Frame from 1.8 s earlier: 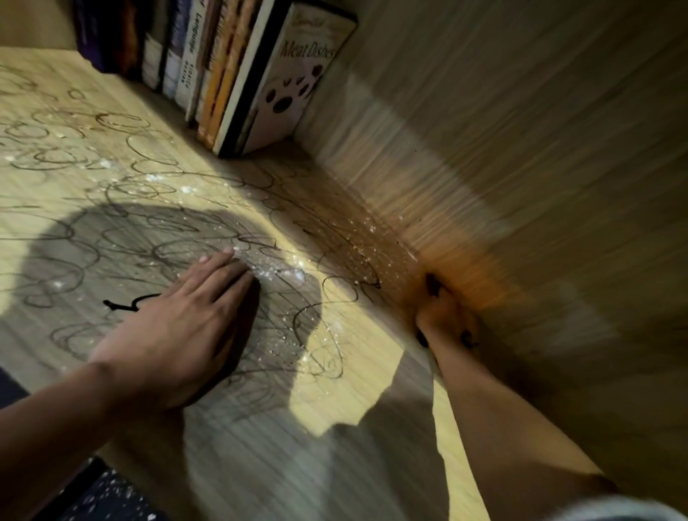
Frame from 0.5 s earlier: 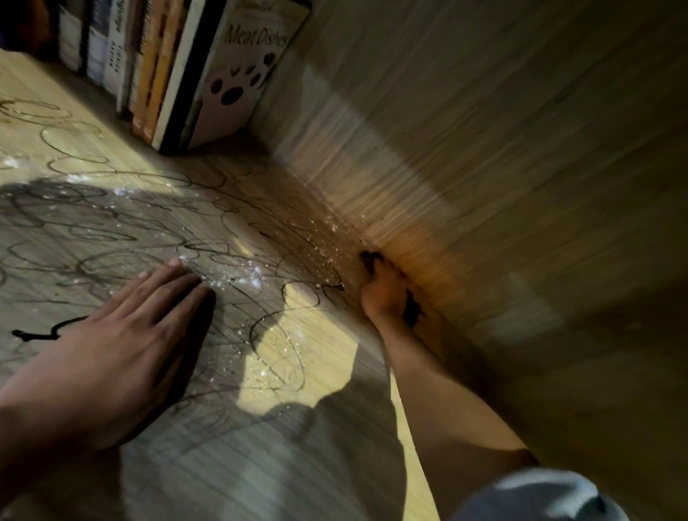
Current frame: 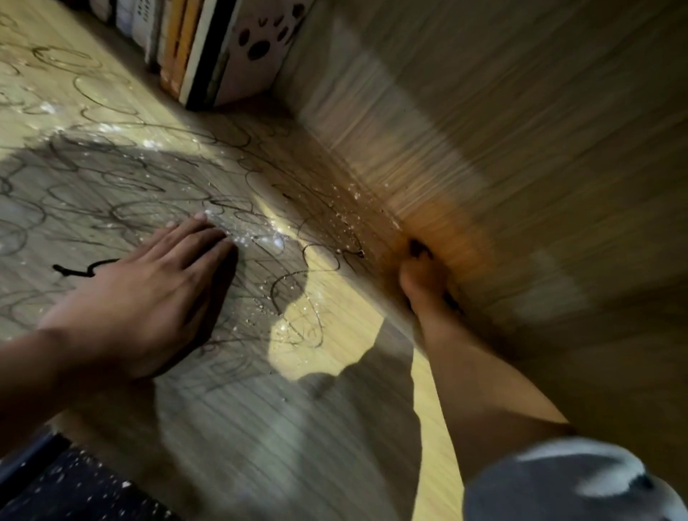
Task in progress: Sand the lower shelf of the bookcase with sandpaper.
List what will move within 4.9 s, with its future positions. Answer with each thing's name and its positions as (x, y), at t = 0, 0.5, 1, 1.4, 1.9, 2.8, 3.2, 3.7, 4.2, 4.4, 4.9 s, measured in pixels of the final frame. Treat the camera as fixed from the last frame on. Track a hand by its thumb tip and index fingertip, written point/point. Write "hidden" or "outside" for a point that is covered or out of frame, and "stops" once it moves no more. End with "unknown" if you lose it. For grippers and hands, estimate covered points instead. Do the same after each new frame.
dark folded sandpaper with a blue patch: (428, 269) (415, 254) (385, 232) (397, 239) (387, 252) (352, 262) (327, 305) (288, 314) (333, 349) (322, 358) (256, 427)
left hand: (220, 280)/(228, 236) (221, 286)/(228, 238) (217, 287)/(223, 241) (215, 286)/(223, 240) (218, 284)/(225, 241) (214, 285)/(225, 239) (213, 284)/(224, 221) (185, 294)/(176, 227) (90, 351)/(81, 242) (95, 367)/(95, 250) (37, 399)/outside
right hand: (416, 248)/(421, 251) (401, 241)/(409, 240) (390, 230)/(386, 197) (388, 235)/(390, 219) (373, 240)/(375, 217) (346, 256)/(337, 228) (336, 291)/(324, 256) (281, 321)/(262, 282) (349, 343)/(343, 298) (315, 356)/(312, 307) (266, 400)/(225, 374)

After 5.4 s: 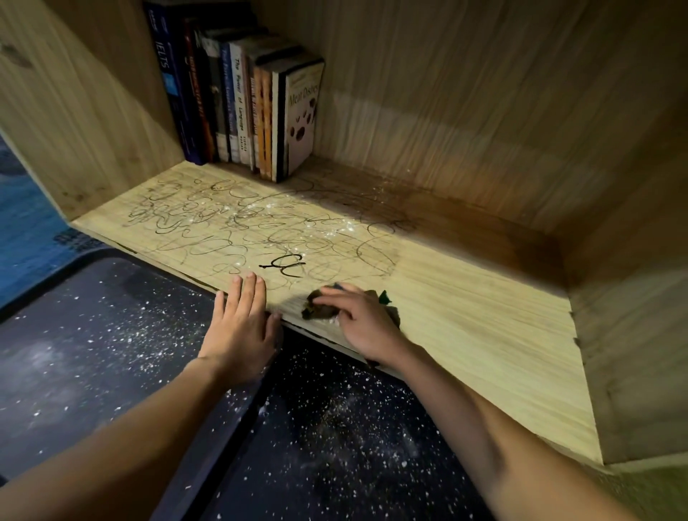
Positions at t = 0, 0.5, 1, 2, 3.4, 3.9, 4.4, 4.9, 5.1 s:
dark folded sandpaper with a blue patch: (344, 307) (402, 307) (339, 324) (381, 300) (418, 260) (373, 285) (370, 283) (371, 253) (340, 291)
gray-green sandpaper piece: hidden (260, 337) (266, 339) (301, 264) hidden hidden hidden hidden hidden
left hand: (277, 310)/(258, 276) (254, 343)/(255, 285) (263, 342)/(256, 286) (305, 248)/(281, 222) (302, 247)/(284, 220) (301, 246)/(287, 225) (301, 246)/(284, 222) stops
right hand: (343, 312)/(314, 295) (389, 315)/(385, 281) (352, 331)/(319, 307) (378, 310)/(367, 297) (403, 260)/(401, 242) (364, 292)/(352, 269) (353, 304)/(342, 277) (349, 250)/(353, 234) (328, 310)/(318, 284)

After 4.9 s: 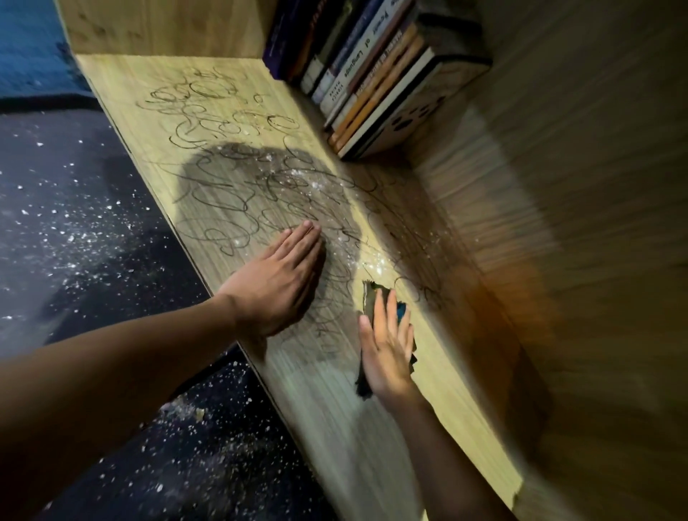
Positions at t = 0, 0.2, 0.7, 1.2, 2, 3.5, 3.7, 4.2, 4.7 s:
dark folded sandpaper with a blue patch: (381, 328) (321, 365) (330, 361) (328, 361) (345, 439) (355, 385) (388, 471) (349, 398) (423, 333)
left hand: (317, 274)/(319, 227) (313, 277)/(313, 226) (310, 277)/(315, 225) (308, 280)/(313, 225) (313, 278)/(316, 228) (326, 266)/(324, 213) (325, 262)/(323, 212) (332, 271)/(339, 227) (329, 271)/(342, 232)
right hand: (362, 315)/(377, 286) (294, 386)/(304, 335) (307, 367)/(309, 326) (309, 375)/(309, 326) (327, 453)/(303, 408) (342, 394)/(336, 355) (366, 486)/(367, 441) (347, 408)/(343, 368) (413, 330)/(415, 301)

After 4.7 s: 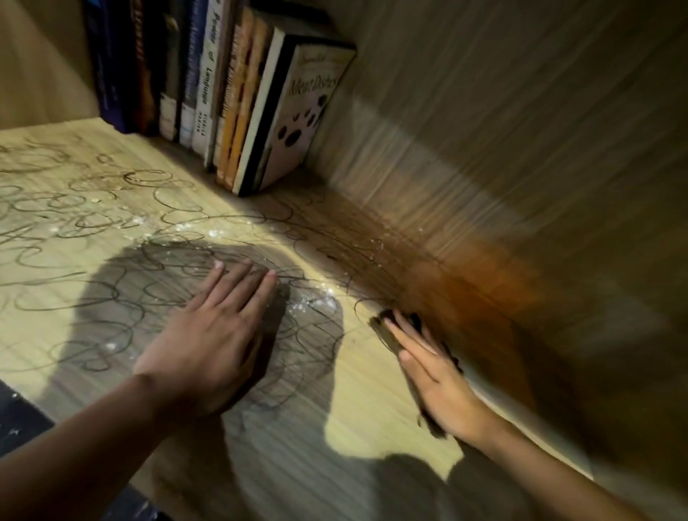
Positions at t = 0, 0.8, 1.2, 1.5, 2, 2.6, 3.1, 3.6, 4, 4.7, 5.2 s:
dark folded sandpaper with a blue patch: (411, 354) (426, 287) (438, 289) (423, 276) (441, 284) (429, 290) (433, 287) (432, 281) (434, 291) (386, 308) (375, 338)
right hand: (397, 356)/(385, 320) (414, 282)/(406, 253) (430, 278)/(427, 259) (425, 272)/(420, 255) (446, 278)/(431, 253) (432, 288)/(412, 261) (431, 283)/(414, 255) (426, 280)/(417, 252) (430, 288)/(417, 258) (369, 302)/(372, 272) (363, 328)/(361, 292)

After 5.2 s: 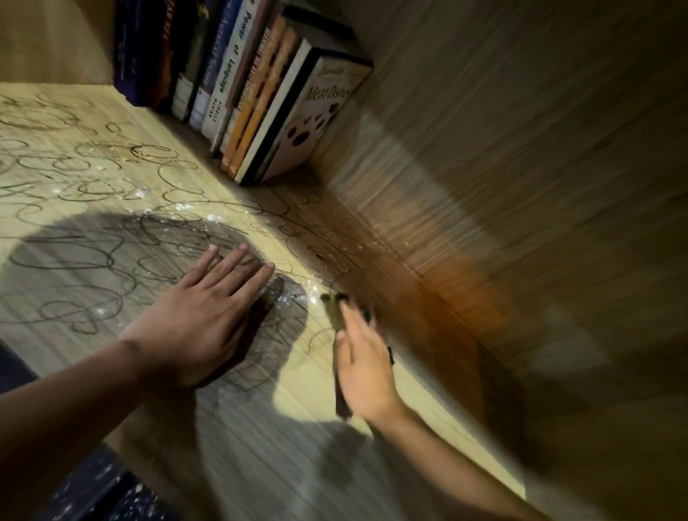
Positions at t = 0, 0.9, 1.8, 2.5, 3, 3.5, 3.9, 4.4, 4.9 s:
dark folded sandpaper with a blue patch: (350, 338) (453, 356) (302, 403) (376, 376) (367, 394) (329, 409) (213, 423) (201, 445) (304, 369)
gray-green sandpaper piece: (264, 294) (264, 293) (228, 307) (198, 295) (203, 293) (206, 295) (206, 296) (199, 300) (206, 295)
left hand: (255, 316)/(267, 262) (253, 315)/(267, 262) (233, 320)/(237, 263) (201, 299)/(206, 246) (207, 297)/(208, 243) (206, 300)/(211, 257) (203, 297)/(205, 250) (201, 298)/(204, 246) (205, 297)/(207, 243)
right hand: (341, 328)/(344, 293) (437, 340)/(445, 320) (289, 395)/(292, 345) (369, 355)/(374, 324) (353, 375)/(364, 335) (322, 410)/(324, 360) (191, 433)/(182, 363) (148, 467)/(140, 393) (270, 383)/(279, 326)

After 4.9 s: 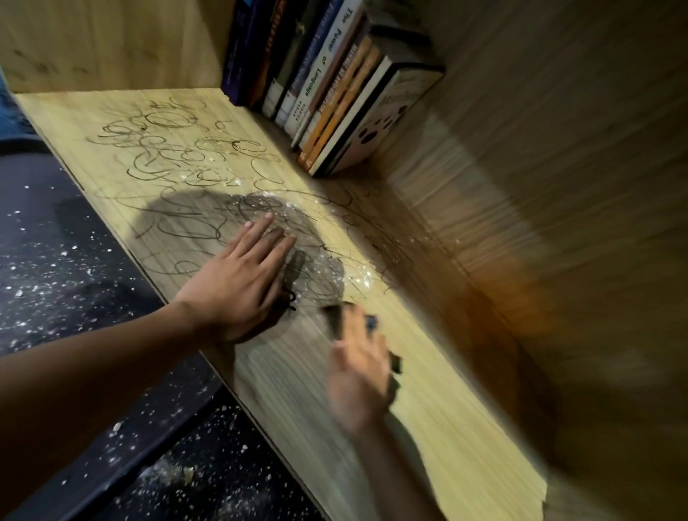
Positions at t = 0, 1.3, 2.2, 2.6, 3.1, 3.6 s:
dark folded sandpaper with a blue patch: (357, 337) (303, 396) (487, 417) (346, 453) (310, 360) (420, 459)
gray-green sandpaper piece: (285, 269) (269, 272) (279, 275) (272, 277) (264, 272) (235, 258)
left hand: (286, 270)/(288, 227) (275, 280)/(274, 240) (279, 275)/(278, 234) (276, 276)/(276, 238) (265, 257)/(269, 238) (241, 248)/(231, 221)
right hand: (330, 343)/(339, 300) (274, 405)/(274, 355) (467, 385)/(472, 363) (357, 465)/(345, 418) (289, 360)/(289, 323) (389, 476)/(399, 424)

